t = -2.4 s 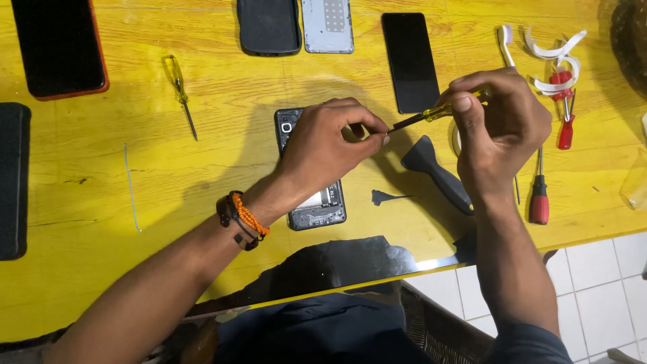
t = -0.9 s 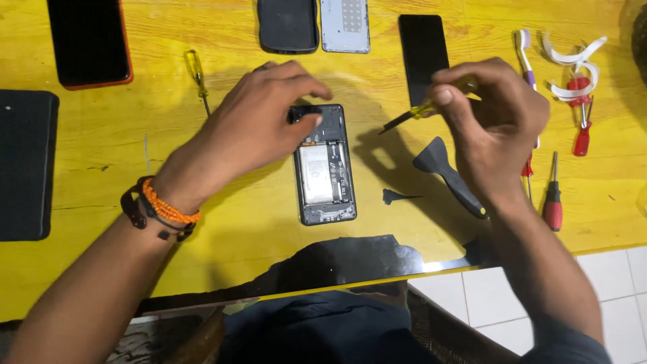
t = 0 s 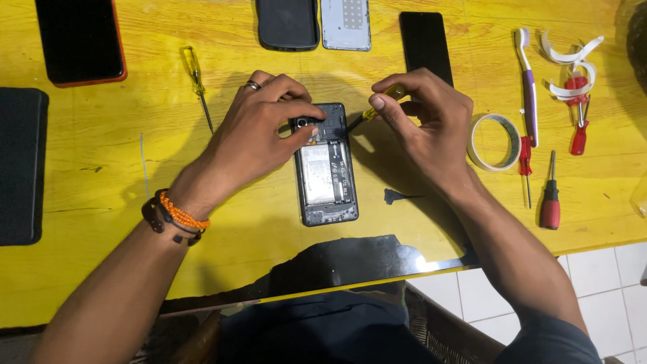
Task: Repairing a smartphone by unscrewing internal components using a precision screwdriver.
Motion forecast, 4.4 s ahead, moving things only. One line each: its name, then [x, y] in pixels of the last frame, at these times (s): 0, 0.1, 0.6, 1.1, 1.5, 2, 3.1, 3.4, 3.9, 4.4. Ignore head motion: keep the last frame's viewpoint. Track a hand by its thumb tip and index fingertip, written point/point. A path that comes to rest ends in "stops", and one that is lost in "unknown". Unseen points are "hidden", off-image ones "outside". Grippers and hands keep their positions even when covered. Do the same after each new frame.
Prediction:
yellow-handled precision screwdriver: [373, 110] [373, 110] [370, 114] [366, 111] [354, 102] [367, 102] [360, 108] [365, 104] [367, 101] [360, 107]
left hand: [317, 131]/[322, 118] [316, 131]/[321, 119] [317, 129]/[321, 118] [350, 139]/[345, 113] [349, 113]/[357, 108] [353, 122]/[364, 114] [353, 119]/[363, 117] [365, 118]/[360, 111] [359, 116]/[358, 114] [360, 121]/[355, 116]
right hand: [373, 96]/[380, 94] [373, 97]/[379, 94] [355, 120]/[366, 104] [335, 123]/[373, 111] [357, 98]/[351, 77] [348, 108]/[361, 82] [364, 104]/[354, 90] [359, 104]/[367, 94] [351, 113]/[365, 93] [349, 122]/[362, 102]

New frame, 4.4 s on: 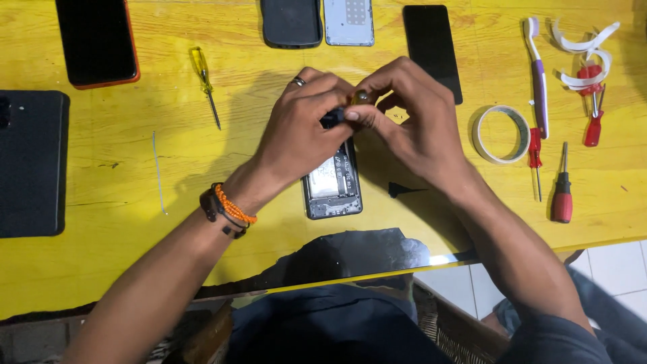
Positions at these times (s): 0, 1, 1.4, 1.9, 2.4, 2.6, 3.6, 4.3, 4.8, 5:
yellow-handled precision screwdriver: [359, 100] [368, 100] [430, 74] [442, 102] [439, 104] [438, 102] [436, 102] [423, 116] stops
left hand: [361, 115]/[356, 110] [359, 117]/[373, 107] [348, 110]/[361, 83] [328, 102]/[341, 89] [335, 108]/[343, 95] [368, 145]/[367, 125] [365, 133]/[374, 126] [375, 145]/[367, 136] stops
right hand: [348, 116]/[360, 96] [353, 105]/[353, 96] [458, 43]/[448, 36] [452, 75]/[444, 79] [452, 77]/[443, 82] [470, 71]/[452, 74] [485, 76]/[464, 74] [462, 102]/[449, 92] [456, 105]/[445, 96] [455, 105]/[444, 96]

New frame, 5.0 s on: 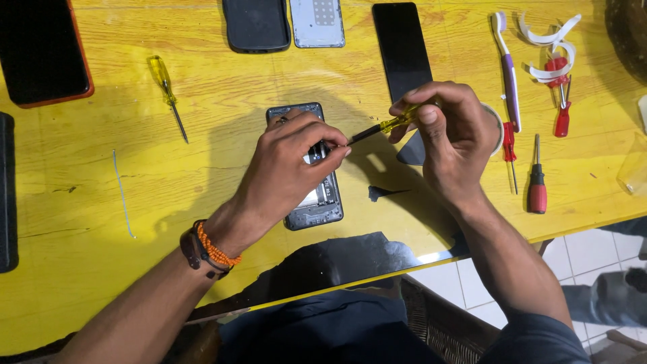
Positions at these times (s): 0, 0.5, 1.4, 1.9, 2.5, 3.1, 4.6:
yellow-handled precision screwdriver: [392, 123] [387, 132] [385, 121] [323, 114] [315, 120] [302, 115] [296, 112]
left hand: [347, 152]/[340, 143] [341, 147]/[336, 143] [306, 126]/[311, 105] [284, 126]/[286, 107] [285, 129]/[287, 102] [272, 125]/[288, 106] [305, 126]/[308, 119]
right hand: [425, 109]/[414, 99] [411, 131]/[405, 115] [414, 112]/[408, 99] [328, 102]/[327, 93] [317, 107]/[315, 101] [282, 129]/[301, 115] [298, 117]/[284, 97]

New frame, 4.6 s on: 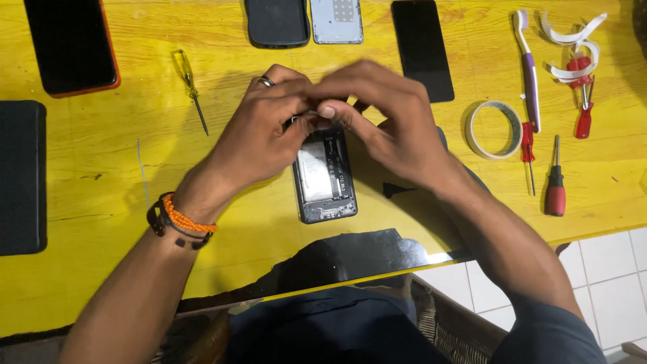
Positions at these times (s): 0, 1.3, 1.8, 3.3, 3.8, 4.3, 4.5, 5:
yellow-handled precision screwdriver: [319, 104] [320, 97] [331, 101] [444, 92] [432, 82] [430, 82] [433, 81] [427, 89]
left hand: [325, 120]/[328, 112] [326, 113]/[320, 117] [336, 117]/[336, 112] [275, 104]/[317, 84] [275, 101]/[313, 82] [276, 104]/[315, 87] [302, 104]/[319, 91] [376, 141]/[374, 116]
right hand: [321, 109]/[308, 89] [319, 111]/[308, 70] [328, 104]/[325, 91] [455, 63]/[460, 59] [450, 61]/[450, 51] [445, 62]/[448, 54] [454, 59]/[455, 49] [452, 70]/[451, 53]

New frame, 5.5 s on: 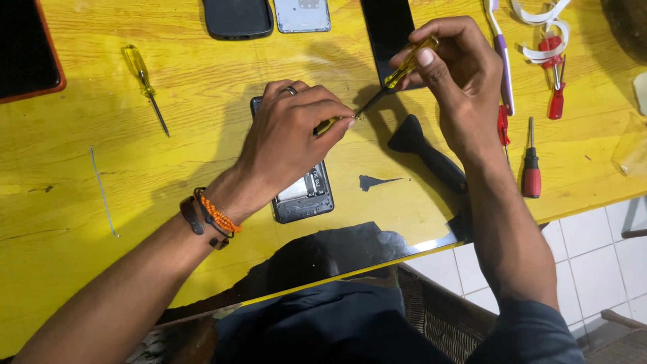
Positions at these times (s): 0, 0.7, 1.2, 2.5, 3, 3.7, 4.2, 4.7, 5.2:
yellow-handled precision screwdriver: [397, 76] [406, 70] [412, 68] [410, 69] [409, 68] [409, 66] [403, 69] [401, 72] [405, 75]
left hand: [352, 123]/[350, 119] [366, 117]/[359, 109] [365, 124]/[359, 105] [359, 112]/[358, 108] [358, 109]/[357, 107] [352, 99]/[350, 95] [347, 96]/[347, 92] [347, 100]/[347, 94] [325, 92]/[329, 54]
right hand: [416, 53]/[417, 40] [428, 47]/[429, 32] [436, 43]/[438, 29] [435, 46]/[436, 31] [435, 46]/[440, 29] [432, 44]/[451, 34] [433, 59]/[438, 38] [431, 66]/[431, 41] [435, 61]/[438, 35]

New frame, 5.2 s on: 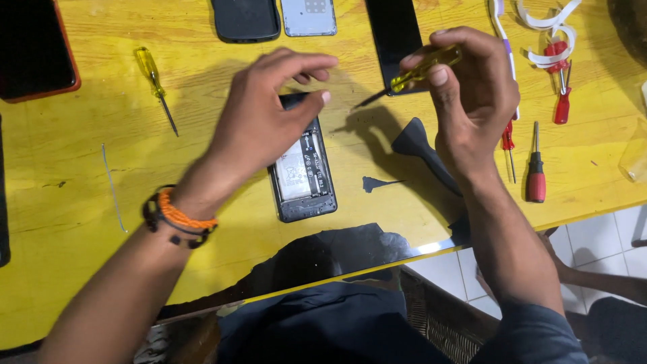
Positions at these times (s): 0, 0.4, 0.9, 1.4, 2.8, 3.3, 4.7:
yellow-handled precision screwdriver: [406, 80] [356, 156] [342, 170] [335, 184] [338, 168] [334, 171] [341, 168]
left hand: [328, 96]/[333, 59] [292, 175]/[298, 103] [282, 181]/[295, 107] [281, 181]/[294, 110] [341, 196]/[333, 170] [337, 186]/[340, 171] [327, 172]/[340, 166]
right hand: [436, 66]/[440, 42] [367, 148]/[357, 131] [347, 166]/[335, 151] [335, 198]/[329, 179] [316, 204]/[345, 163] [334, 189]/[323, 155] [334, 182]/[328, 147]

